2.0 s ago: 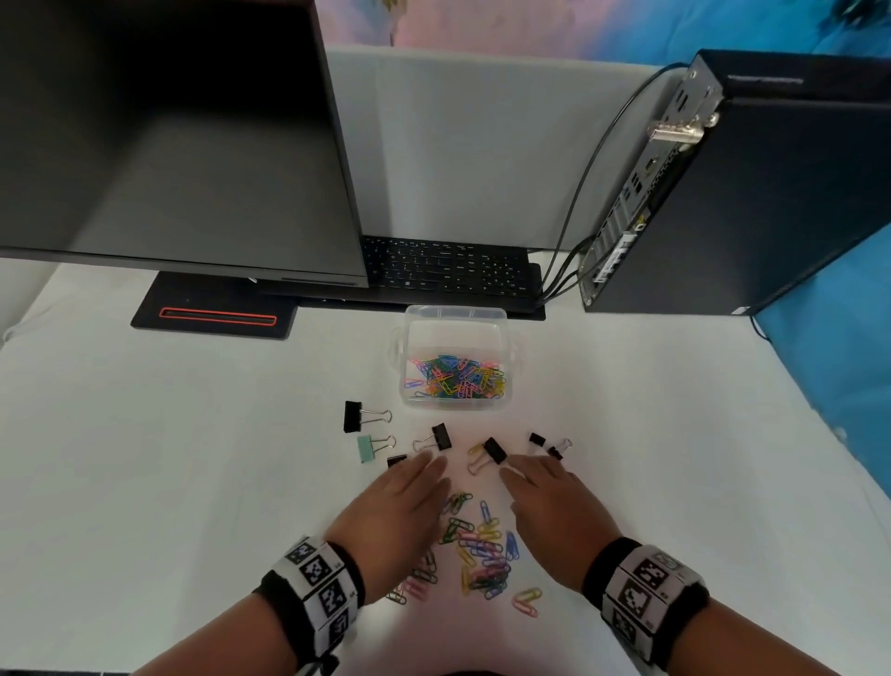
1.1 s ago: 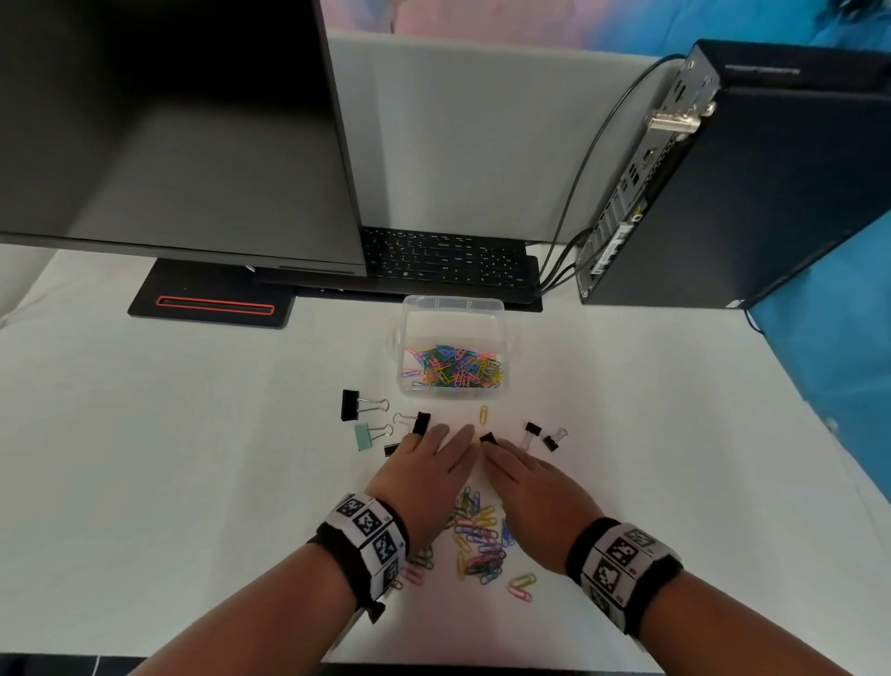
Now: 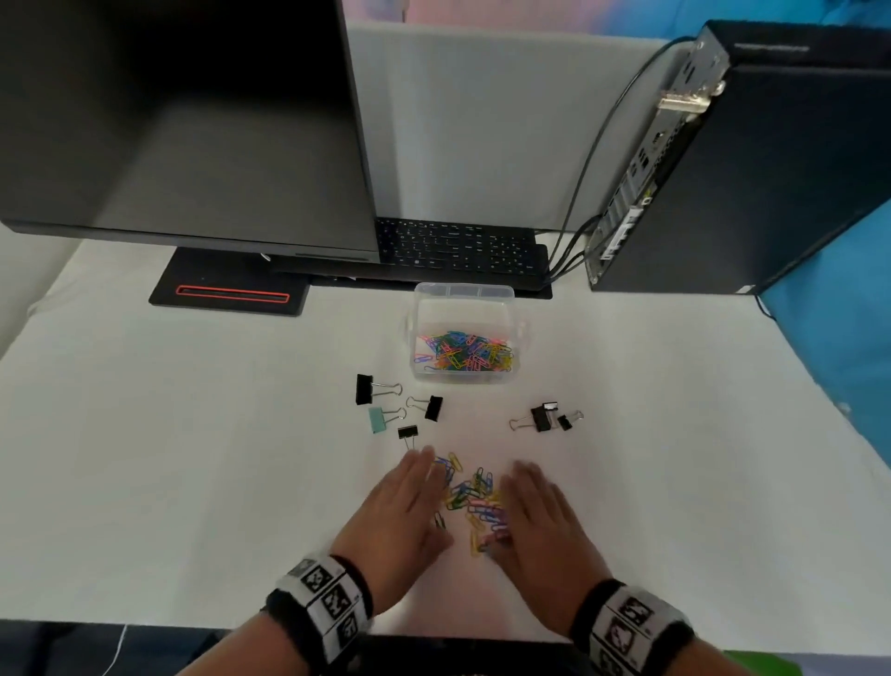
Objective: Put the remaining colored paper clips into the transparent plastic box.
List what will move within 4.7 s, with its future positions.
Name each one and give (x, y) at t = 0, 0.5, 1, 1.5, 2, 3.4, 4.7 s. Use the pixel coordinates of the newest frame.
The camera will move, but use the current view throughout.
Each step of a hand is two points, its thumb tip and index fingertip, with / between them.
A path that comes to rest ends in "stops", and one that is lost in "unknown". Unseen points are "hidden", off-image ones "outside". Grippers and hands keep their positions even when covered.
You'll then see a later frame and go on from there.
pile of colored paper clips: (472, 502) (464, 511) (460, 486) (465, 485) (464, 499) (472, 494) (473, 470)
left hand: (445, 533)/(439, 463) (415, 586)/(413, 497) (449, 484)/(453, 479) (435, 479)/(443, 479) (425, 395)/(437, 393) (464, 544)/(444, 449) (442, 476)/(449, 469)
right hand: (491, 541)/(504, 475) (519, 595)/(515, 503) (470, 500)/(462, 470) (486, 484)/(478, 483) (498, 399)/(498, 395) (482, 552)/(499, 463) (504, 479)/(499, 475)

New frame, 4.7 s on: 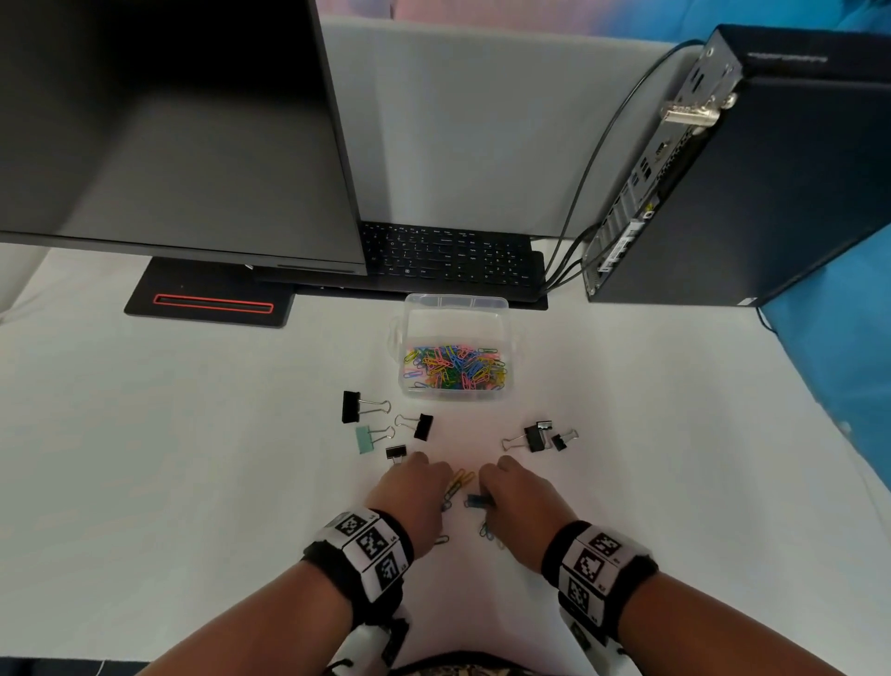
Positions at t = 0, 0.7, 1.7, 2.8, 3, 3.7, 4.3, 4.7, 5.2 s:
pile of colored paper clips: (464, 495) (456, 509) (462, 544) (460, 513) (461, 510) (460, 513) (460, 513) (465, 511) (464, 504)
left hand: (431, 499)/(438, 492) (424, 377)/(434, 373) (404, 585)/(429, 536) (436, 494)/(445, 496) (429, 493)/(436, 487) (398, 407)/(410, 393) (412, 601)/(426, 538) (459, 520)/(449, 483) (444, 496)/(445, 486)
right hand: (495, 503)/(490, 499) (496, 377)/(491, 371) (519, 579)/(487, 522) (485, 505)/(475, 504) (492, 493)/(490, 493) (518, 393)/(506, 392) (486, 588)/(474, 520) (481, 517)/(474, 485) (488, 508)/(479, 492)

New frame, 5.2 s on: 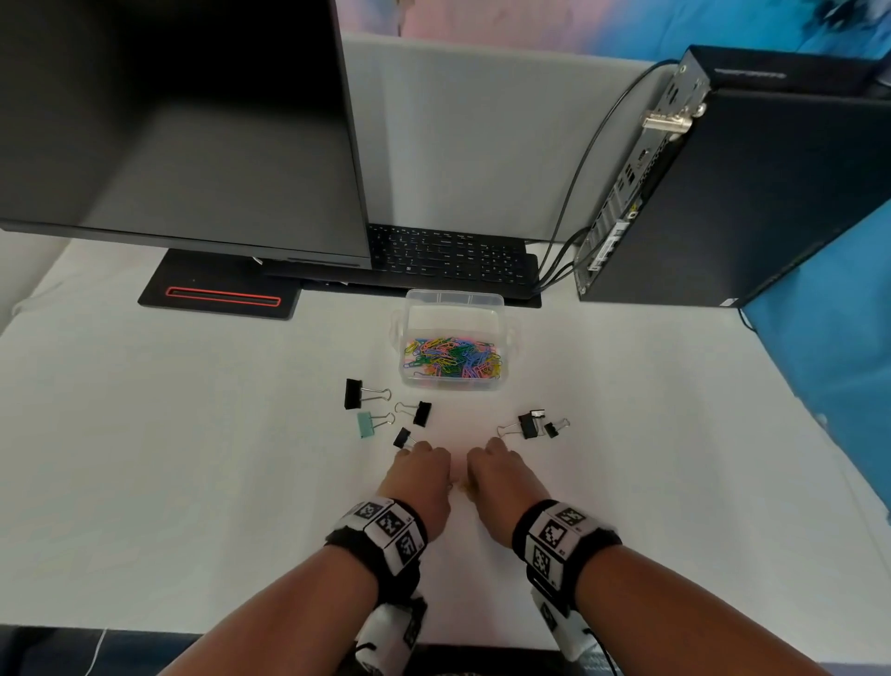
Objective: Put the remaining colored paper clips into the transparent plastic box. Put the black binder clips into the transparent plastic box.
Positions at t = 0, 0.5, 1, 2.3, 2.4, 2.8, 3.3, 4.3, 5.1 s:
pile of colored paper clips: (461, 484) (447, 493) (432, 504) (445, 504) (444, 504) (433, 498) hidden hidden hidden
left hand: (441, 478)/(442, 470) (432, 484)/(441, 478) (417, 398)/(422, 401) (417, 507)/(432, 492) (415, 506)/(431, 495) (397, 490)/(398, 475) (435, 488)/(437, 488) (447, 324)/(456, 324) (350, 414)/(349, 409)
right hand: (483, 490)/(475, 475) (482, 492)/(472, 480) (497, 400)/(497, 403) (493, 512)/(481, 504) (494, 507)/(481, 500) (461, 498)/(453, 495) (469, 512)/(474, 510) (478, 329)/(472, 330) (562, 442)/(556, 434)

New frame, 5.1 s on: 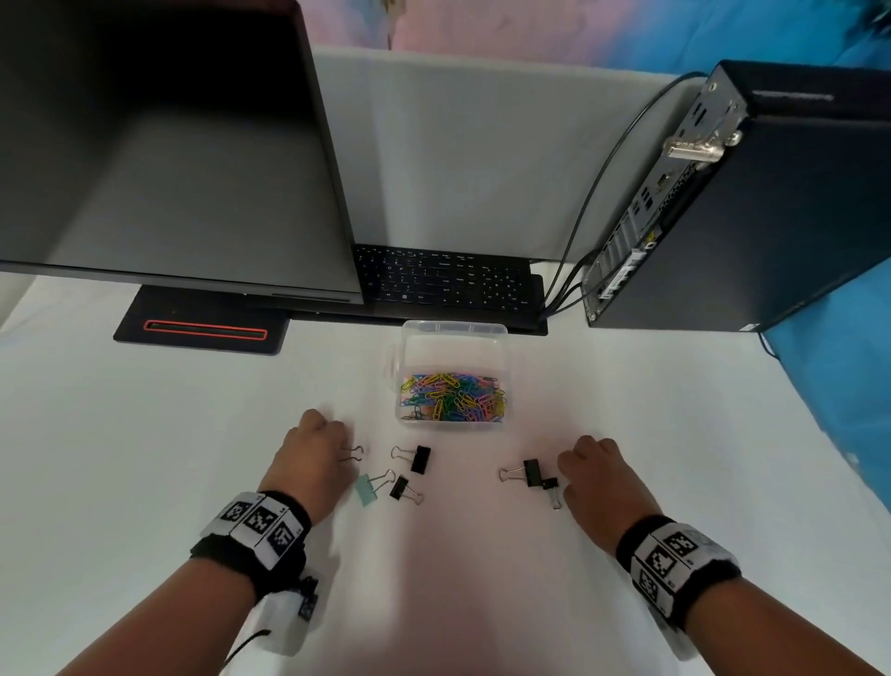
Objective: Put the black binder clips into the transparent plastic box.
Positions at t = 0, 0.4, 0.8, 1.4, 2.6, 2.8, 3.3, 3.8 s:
large black binder clip: (345, 453) (313, 454) (313, 473) (313, 504) hidden hidden hidden hidden
medium black binder clip: (530, 473) (530, 473) (530, 473) (530, 473) (542, 465) (582, 448) (512, 394) (445, 342)
small black binder clip: (550, 485) (550, 485) (548, 495) (615, 498) hidden hidden hidden (483, 356)
small black binder clip: hidden hidden hidden (616, 504) hidden hidden hidden (487, 366)
left hand: (343, 461)/(341, 458) (320, 455)/(333, 457) (391, 502)/(383, 461) (340, 484)/(339, 476) (404, 505)/(411, 500) (407, 481)/(393, 481) (404, 522)/(423, 467) (405, 541)/(409, 505)
right hand: (572, 487)/(564, 479) (612, 479)/(588, 464) (534, 489)/(551, 479) (610, 481)/(601, 483) (536, 474)/(542, 470) (566, 430)/(566, 440) (470, 350)/(467, 353) (496, 344)/(498, 335)

